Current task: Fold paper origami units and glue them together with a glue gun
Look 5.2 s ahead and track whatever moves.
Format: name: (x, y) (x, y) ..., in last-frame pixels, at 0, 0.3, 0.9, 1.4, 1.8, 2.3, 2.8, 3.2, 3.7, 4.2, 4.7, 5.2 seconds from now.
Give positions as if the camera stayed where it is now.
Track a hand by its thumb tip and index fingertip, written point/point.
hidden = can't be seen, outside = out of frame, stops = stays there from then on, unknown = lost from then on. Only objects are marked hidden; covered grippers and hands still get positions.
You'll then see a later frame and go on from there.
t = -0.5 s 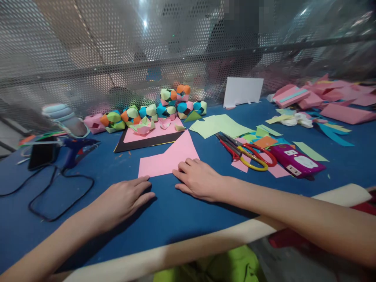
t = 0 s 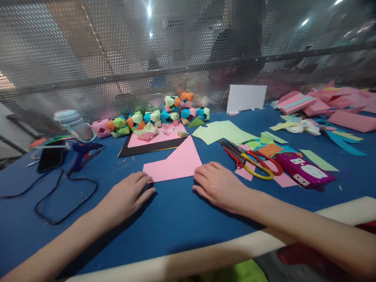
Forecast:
pink paper sheet: (179, 163) (189, 163) (203, 166) (201, 166) (196, 172) (197, 171) (179, 157) (180, 160) (180, 160) (180, 164) (188, 165) (187, 166)
red and black utility knife: (231, 153) (231, 153) (231, 153) (228, 147) (232, 151) (231, 150) (224, 148) (221, 157) (227, 161) (228, 173) (230, 178) (229, 180)
right hand: (194, 189)/(197, 183) (205, 198)/(198, 183) (260, 165)/(261, 166) (234, 155)/(236, 155) (239, 156)/(238, 152) (247, 154)/(241, 143) (240, 151)/(238, 154) (231, 163)/(224, 157) (236, 165)/(229, 159) (243, 176)/(232, 170) (243, 180)/(232, 173) (242, 182)/(231, 176)

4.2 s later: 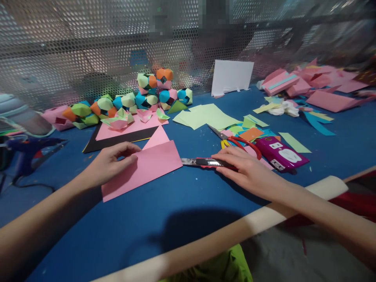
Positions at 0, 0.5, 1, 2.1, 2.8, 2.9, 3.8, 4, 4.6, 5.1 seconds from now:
pink paper sheet: (152, 158) (161, 159) (162, 159) (161, 159) (159, 161) (160, 161) (156, 163) (154, 163) (154, 162) (152, 164)
red and black utility knife: (207, 163) (208, 168) (206, 170) (203, 174) (190, 180) (189, 181) (164, 191) (156, 193) (138, 201) (121, 208)
left hand: (138, 156)/(140, 152) (152, 167)/(165, 161) (154, 170)/(166, 164) (154, 172)/(166, 164) (154, 172)/(166, 165) (154, 173)/(166, 165) (154, 174)/(166, 167) stops
right hand: (219, 167)/(209, 161) (220, 171)/(209, 164) (218, 174)/(208, 166) (216, 179)/(207, 172) (204, 184)/(195, 177) (203, 185)/(194, 179) (184, 193)/(175, 185) (179, 195)/(169, 188) (165, 201)/(157, 193) (152, 205)/(145, 196)

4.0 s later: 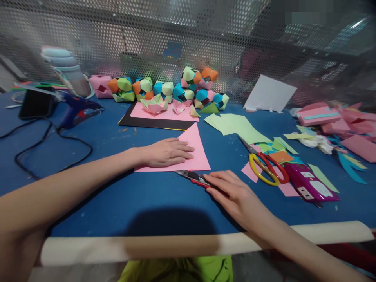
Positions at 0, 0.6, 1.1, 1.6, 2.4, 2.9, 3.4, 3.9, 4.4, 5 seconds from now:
pink paper sheet: (189, 152) (188, 151) (186, 152) (180, 154) (181, 154) (180, 150) (184, 153) (186, 150) (186, 145) (181, 157)
red and black utility knife: (198, 179) (179, 181) (161, 182) (155, 183) (133, 188) (169, 169) (230, 128) (226, 129) (252, 130) (252, 130)
pink paper strip: hidden hidden hidden hidden hidden (156, 169) (171, 163) (174, 161) (176, 160) (222, 113)
left hand: (185, 162)/(195, 160) (184, 163)/(194, 161) (185, 163)/(194, 161) (175, 158)/(184, 157) (174, 160)/(185, 157) (174, 161)/(185, 154) (173, 155)/(181, 150) (176, 152)/(183, 148) (174, 145)/(184, 136) (172, 120)/(174, 119)
right hand: (212, 188)/(201, 179) (198, 189)/(189, 180) (185, 189)/(177, 179) (184, 188)/(176, 179) (171, 189)/(163, 179) (199, 179)/(189, 168) (235, 134)/(236, 133) (223, 137)/(224, 135) (199, 151)/(197, 141) (236, 124)/(237, 128)

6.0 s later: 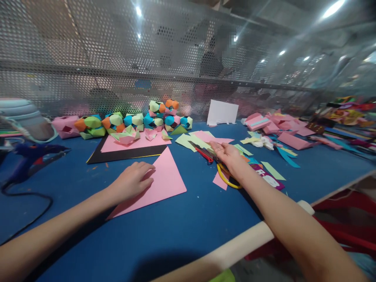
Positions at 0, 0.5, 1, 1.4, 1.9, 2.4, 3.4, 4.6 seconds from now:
pink paper sheet: (160, 183) (160, 189) (162, 182) (176, 167) (166, 167) (168, 178) (167, 177) (178, 178)
left hand: (152, 178)/(155, 171) (153, 177)/(157, 167) (155, 168)/(151, 158) (167, 188)/(169, 166) (143, 159)/(147, 157) (150, 165)/(147, 158) (141, 162)/(137, 150) (145, 165)/(143, 162)
right hand: (222, 145)/(217, 139) (186, 157)/(185, 151) (179, 168)/(182, 171) (183, 159)/(192, 163) (189, 166)/(200, 169) (191, 169)/(188, 162) unknown

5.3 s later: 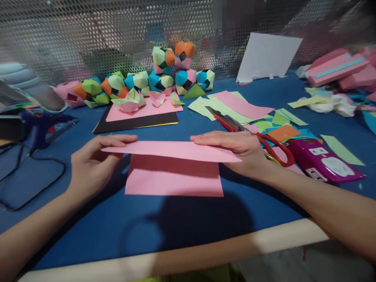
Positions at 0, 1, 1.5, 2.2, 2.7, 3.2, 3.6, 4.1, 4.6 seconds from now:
pink paper sheet: (174, 163) (168, 178) (169, 178) (167, 163) (152, 167) (168, 169) (169, 166) stops
left hand: (125, 151)/(127, 152) (128, 191)/(133, 183) (127, 194)/(136, 185) (127, 182)/(132, 183) (97, 169)/(102, 168) (124, 153)/(125, 156) (131, 150)/(135, 150) (129, 147)/(132, 149) (128, 147)/(130, 150)
right hand: (205, 153)/(192, 149) (206, 187)/(193, 186) (205, 213)/(213, 195) (205, 174)/(207, 176) (207, 157)/(200, 161) (200, 147)/(199, 149) (198, 147)/(197, 149) (199, 141)/(205, 143) (201, 138)/(210, 146)

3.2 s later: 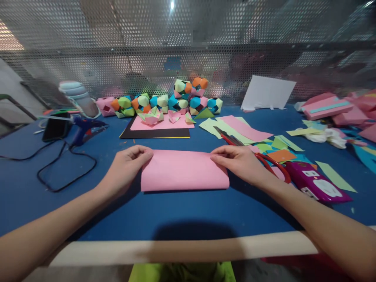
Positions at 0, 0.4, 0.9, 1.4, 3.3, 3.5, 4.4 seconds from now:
pink paper sheet: (184, 170) (185, 169) (184, 166) (185, 166) (188, 175) (189, 177) (183, 178)
left hand: (155, 153)/(153, 156) (158, 152)/(158, 153) (158, 149)/(156, 152) (158, 149)/(155, 153) (164, 172)/(176, 173) (180, 165)/(181, 169) (187, 166)/(197, 166)
right hand: (211, 156)/(210, 159) (210, 156)/(208, 159) (211, 151)/(215, 154) (213, 149)/(219, 157) (206, 156)/(206, 156) (208, 158)/(204, 161) (202, 196)/(192, 190)

